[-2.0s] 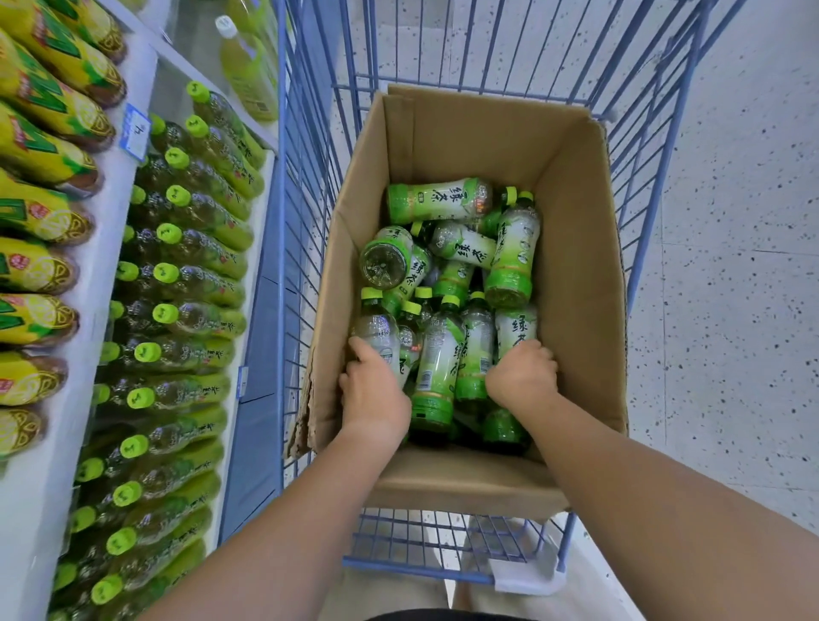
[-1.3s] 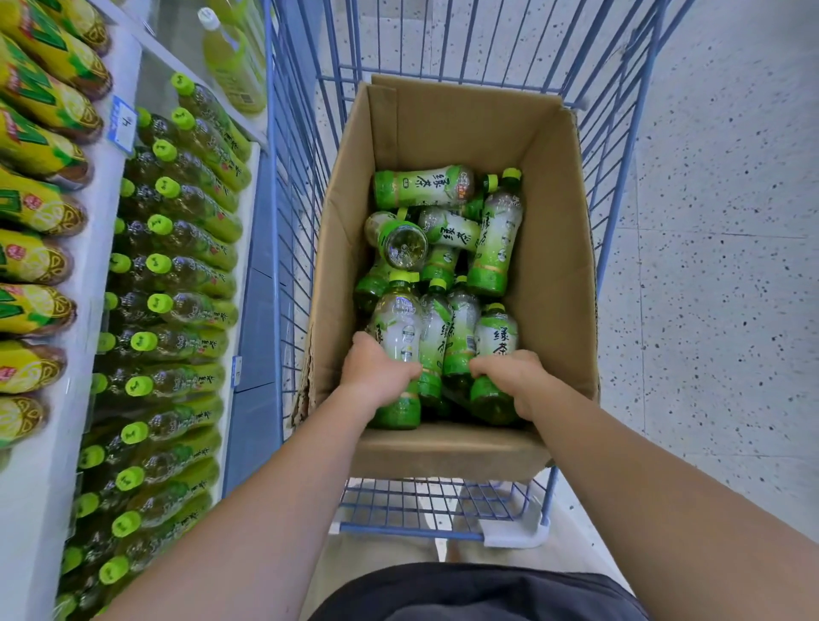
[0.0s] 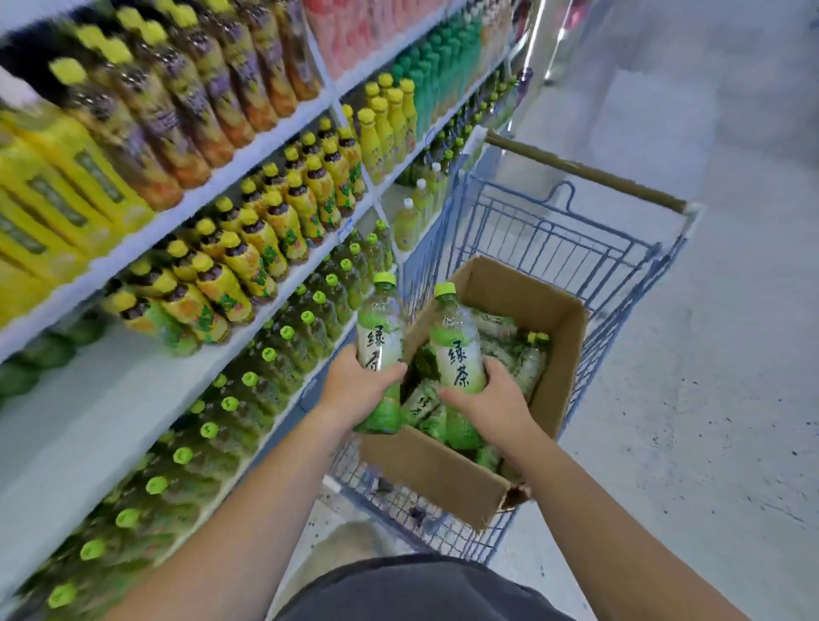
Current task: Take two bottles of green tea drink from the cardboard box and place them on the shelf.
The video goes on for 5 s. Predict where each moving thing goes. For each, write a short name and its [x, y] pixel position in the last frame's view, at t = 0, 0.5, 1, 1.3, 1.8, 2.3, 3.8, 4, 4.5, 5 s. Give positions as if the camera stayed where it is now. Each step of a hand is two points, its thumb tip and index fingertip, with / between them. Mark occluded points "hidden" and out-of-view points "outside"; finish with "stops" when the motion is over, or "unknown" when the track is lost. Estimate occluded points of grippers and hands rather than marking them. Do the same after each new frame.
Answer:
green tea bottle: [380, 352] [167, 470] outside outside outside outside outside outside outside outside
green tea bottle: [457, 365] [201, 511] outside outside outside outside outside outside outside outside
left hand: [400, 365]/[383, 358] [161, 509]/[148, 510] outside outside outside outside outside outside outside outside
right hand: [435, 389]/[457, 364] [243, 476]/[258, 435] outside outside outside outside outside outside outside outside

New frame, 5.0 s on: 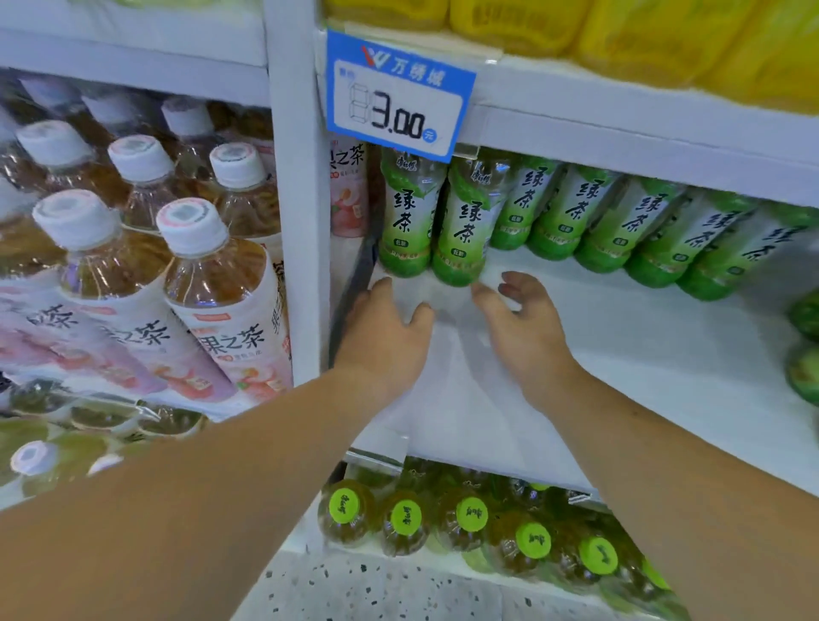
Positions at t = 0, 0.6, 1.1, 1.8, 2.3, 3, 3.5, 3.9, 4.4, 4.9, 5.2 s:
left hand: [424, 306]/[397, 285] [421, 472]/[405, 417] unknown
right hand: [477, 284]/[501, 273] [581, 484]/[584, 440] unknown

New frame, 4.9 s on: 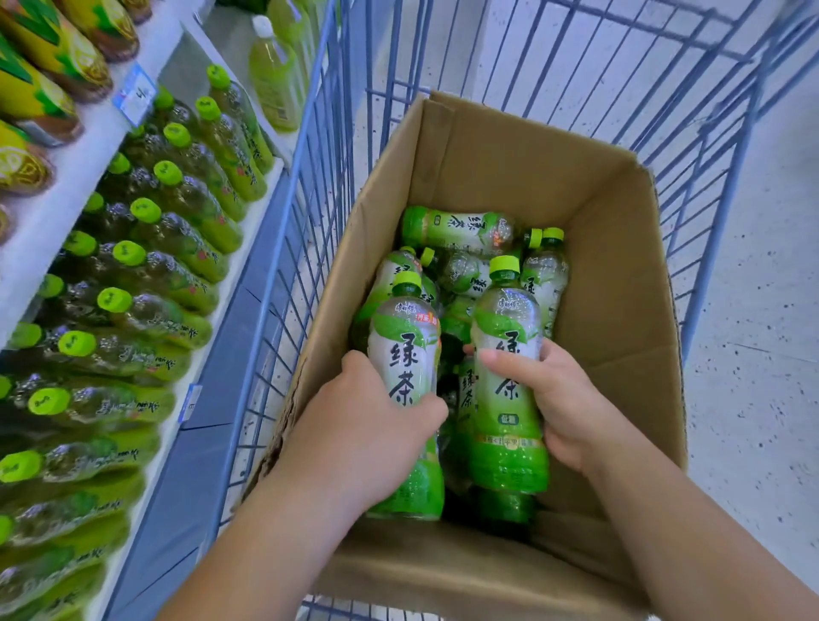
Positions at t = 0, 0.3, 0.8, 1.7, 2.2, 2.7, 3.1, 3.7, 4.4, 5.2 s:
green tea bottle: [404, 391] [415, 391] hidden hidden hidden hidden hidden outside outside outside
green tea bottle: [507, 374] [522, 363] [535, 454] hidden hidden hidden outside outside outside outside
left hand: [435, 392]/[387, 386] [446, 387]/[391, 380] [281, 569]/[196, 537] unknown
right hand: [480, 364]/[474, 342] [491, 352]/[492, 321] [436, 388]/[419, 292] unknown

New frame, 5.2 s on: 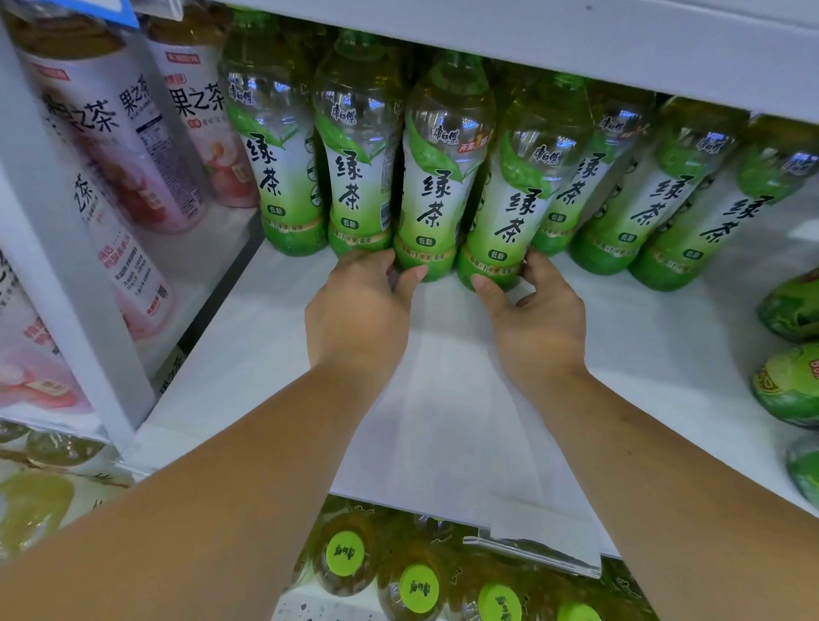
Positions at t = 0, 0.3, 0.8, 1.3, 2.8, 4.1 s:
green tea bottle: [442, 173] [443, 165] [431, 214] stops
green tea bottle: [526, 186] [530, 182] [506, 232] stops
left hand: [418, 263]/[402, 273] [416, 269]/[400, 269] [424, 312]/[392, 267] [305, 430]/[322, 399] unknown
right hand: [479, 274]/[506, 244] [479, 274]/[510, 245] [492, 285]/[500, 297] [536, 471]/[542, 438] unknown

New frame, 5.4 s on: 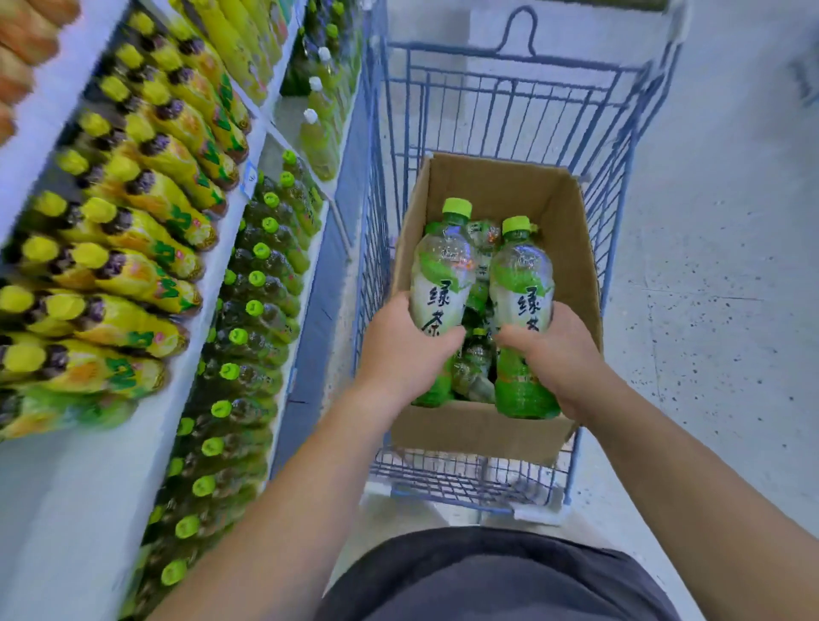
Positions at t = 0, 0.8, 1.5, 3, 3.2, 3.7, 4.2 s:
green tea bottle: [440, 301] outside outside outside outside outside outside
green tea bottle: [522, 318] [280, 605] outside outside outside outside outside
left hand: [463, 330]/[437, 306] outside outside [46, 578]/outside [62, 578]/[7, 603] [8, 556]/outside outside
right hand: [497, 337]/[503, 324] [286, 585]/[288, 518] outside [76, 546]/[40, 527] [83, 532]/[59, 520] [20, 520]/[3, 500] outside

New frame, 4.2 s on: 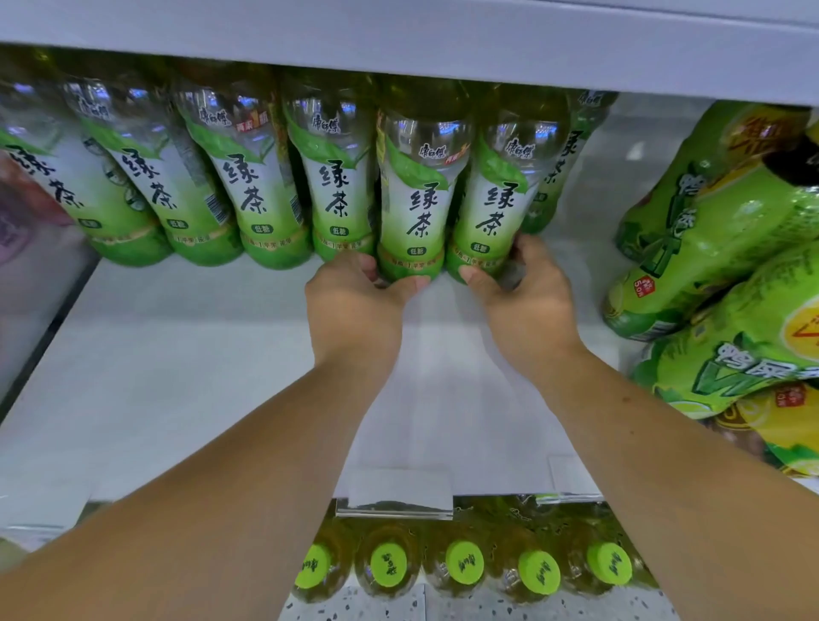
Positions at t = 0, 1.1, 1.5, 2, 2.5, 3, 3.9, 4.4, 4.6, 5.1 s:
green tea bottle: [420, 182] [397, 191] [397, 191] [397, 191] [397, 191] hidden hidden hidden hidden hidden
green tea bottle: [507, 183] [495, 203] [495, 203] [495, 203] [495, 203] hidden hidden hidden hidden hidden
left hand: [425, 276]/[392, 279] [424, 284]/[397, 258] [387, 384]/[361, 338] unknown
right hand: [464, 269]/[488, 241] [478, 268]/[504, 252] [496, 375]/[512, 364] unknown

